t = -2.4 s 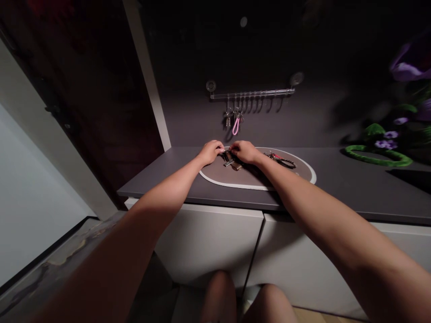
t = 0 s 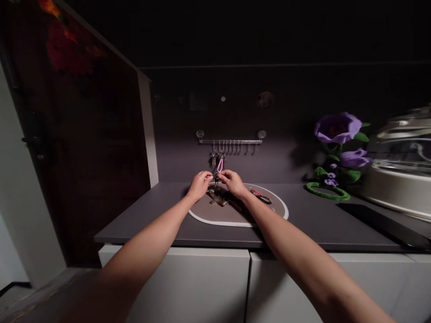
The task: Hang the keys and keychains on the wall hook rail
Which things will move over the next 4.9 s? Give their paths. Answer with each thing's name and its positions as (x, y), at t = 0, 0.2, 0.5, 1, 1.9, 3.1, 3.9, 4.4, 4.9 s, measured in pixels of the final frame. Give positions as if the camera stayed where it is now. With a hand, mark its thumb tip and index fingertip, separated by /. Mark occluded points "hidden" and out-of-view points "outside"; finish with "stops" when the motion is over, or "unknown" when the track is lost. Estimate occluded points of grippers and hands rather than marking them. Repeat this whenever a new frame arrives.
small key bunch with black fob: (215, 178) (220, 174) (228, 162) (227, 156) hidden (225, 158) stops
keys with long bronze tag: (219, 198) (219, 198) (219, 198) (219, 198) (219, 198) (219, 198) (219, 198) (213, 197) (209, 191)
left hand: (211, 177)/(213, 177) (210, 178)/(212, 179) (208, 178)/(211, 181) (207, 178)/(210, 182) (207, 179)/(210, 182) (206, 182)/(208, 184) (204, 191)/(205, 191) (204, 183)/(205, 186) (203, 177)/(205, 178)
right hand: (218, 175)/(218, 176) (222, 169)/(222, 171) (229, 156)/(229, 158) (230, 149)/(228, 150) unknown

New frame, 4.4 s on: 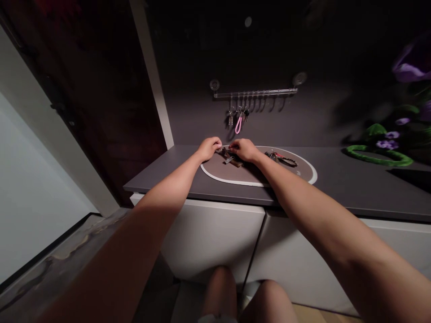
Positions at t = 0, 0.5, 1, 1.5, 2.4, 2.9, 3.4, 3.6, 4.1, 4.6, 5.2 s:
keys with long bronze tag: (230, 159) (226, 152) (225, 148) (230, 149) (236, 147) (242, 140) (255, 120) (257, 117) (256, 119) (255, 122) (255, 123)
left hand: (220, 145)/(222, 148) (220, 138)/(222, 140) (221, 131)/(221, 133) (223, 131)/(222, 133) (226, 131)/(225, 134) (229, 140)/(229, 145) (231, 143)/(233, 149) stops
right hand: (232, 150)/(228, 149) (226, 142)/(224, 142) (226, 143)/(223, 139) (225, 138)/(225, 141) (232, 133)/(233, 134) (239, 128)/(240, 130) (255, 108)/(257, 112) (257, 103)/(259, 106) (255, 105)/(256, 106) (252, 108)/(254, 113) (253, 115)/(254, 114)

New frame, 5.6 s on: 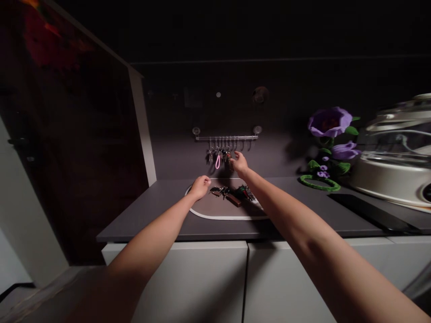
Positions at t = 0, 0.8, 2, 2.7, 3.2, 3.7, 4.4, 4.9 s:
small dark key set with orange accent: (216, 192) (216, 192) (220, 185) (220, 179) (225, 174) (233, 163) (232, 155) (233, 157)
left hand: (209, 182)/(211, 183) (217, 184)/(213, 188) (219, 179)/(218, 179) (220, 170)/(217, 170) (222, 170)/(220, 170) (222, 177)/(222, 180) stops
right hand: (231, 159)/(233, 152) (225, 180)/(221, 180) (222, 180)/(219, 177) (221, 172)/(221, 172) (226, 169)/(227, 170) (232, 153)/(233, 157) (233, 145)/(233, 146) (234, 149)/(234, 149)

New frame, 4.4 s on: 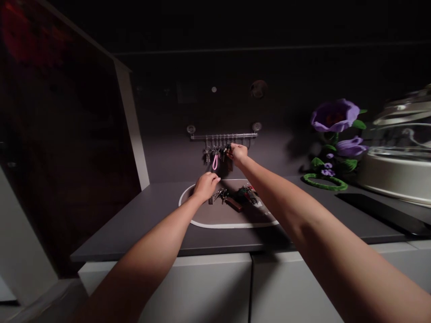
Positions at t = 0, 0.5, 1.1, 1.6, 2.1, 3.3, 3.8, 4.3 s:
keys with silver clip: (214, 198) (214, 198) (214, 198) (214, 198) (213, 198) (215, 187) (216, 183) (217, 183)
left hand: (219, 178)/(219, 181) (218, 178)/(218, 181) (215, 177)/(217, 179) (216, 187)/(215, 188) (214, 195)/(212, 197) (207, 171)/(206, 173) (207, 169)/(207, 170) (208, 169)/(209, 171)
right hand: (231, 144)/(231, 145) (232, 148)/(232, 148) (233, 150)/(234, 148) (223, 175)/(221, 173) (222, 185)/(219, 185) (220, 182)/(218, 181) (218, 178)/(217, 174) (217, 181)/(217, 176)

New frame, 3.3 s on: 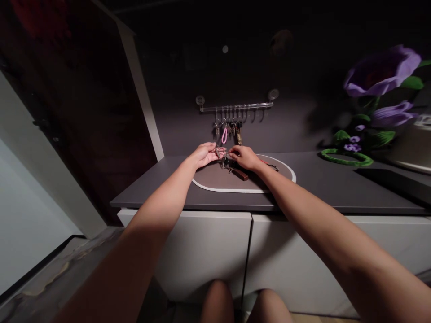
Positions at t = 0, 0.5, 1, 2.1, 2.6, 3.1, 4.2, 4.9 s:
keys with silver clip: (223, 157) (223, 153) (224, 153) (227, 151) (234, 152) (242, 133) (244, 128) (247, 131)
left hand: (217, 144)/(215, 145) (216, 141)/(217, 142) (218, 142)/(218, 143) (222, 144)/(221, 146) (233, 151)/(230, 151) (231, 148)/(229, 152) (232, 149)/(230, 157) (233, 154)/(230, 156)
right hand: (230, 154)/(227, 154) (227, 150)/(226, 147) (226, 153)/(226, 149) (233, 141)/(234, 144) (237, 136)/(237, 141) (245, 122)/(242, 125) (248, 117)/(248, 119) (247, 121)/(249, 125)

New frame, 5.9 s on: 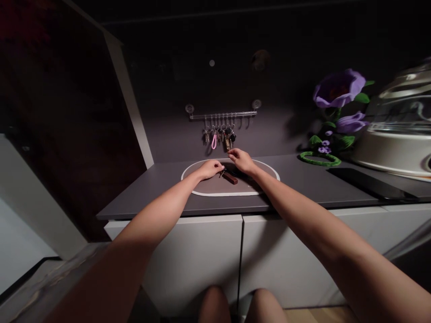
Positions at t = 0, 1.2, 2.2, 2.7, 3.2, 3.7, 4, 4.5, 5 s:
keys with brown leather strap: (228, 177) (222, 165) (223, 162) (236, 153) (242, 141) stops
left hand: (225, 167)/(222, 171) (219, 150)/(218, 153) (222, 151)/(222, 154) (225, 155)/(224, 158) (226, 158)/(224, 162) stops
right hand: (229, 156)/(226, 153) (222, 154)/(221, 155) (228, 146)/(226, 146) (238, 139)/(239, 140) (244, 125)/(244, 125) (242, 121)/(241, 121) (240, 121)/(241, 122) (241, 126)/(241, 127) (244, 131)/(242, 131)

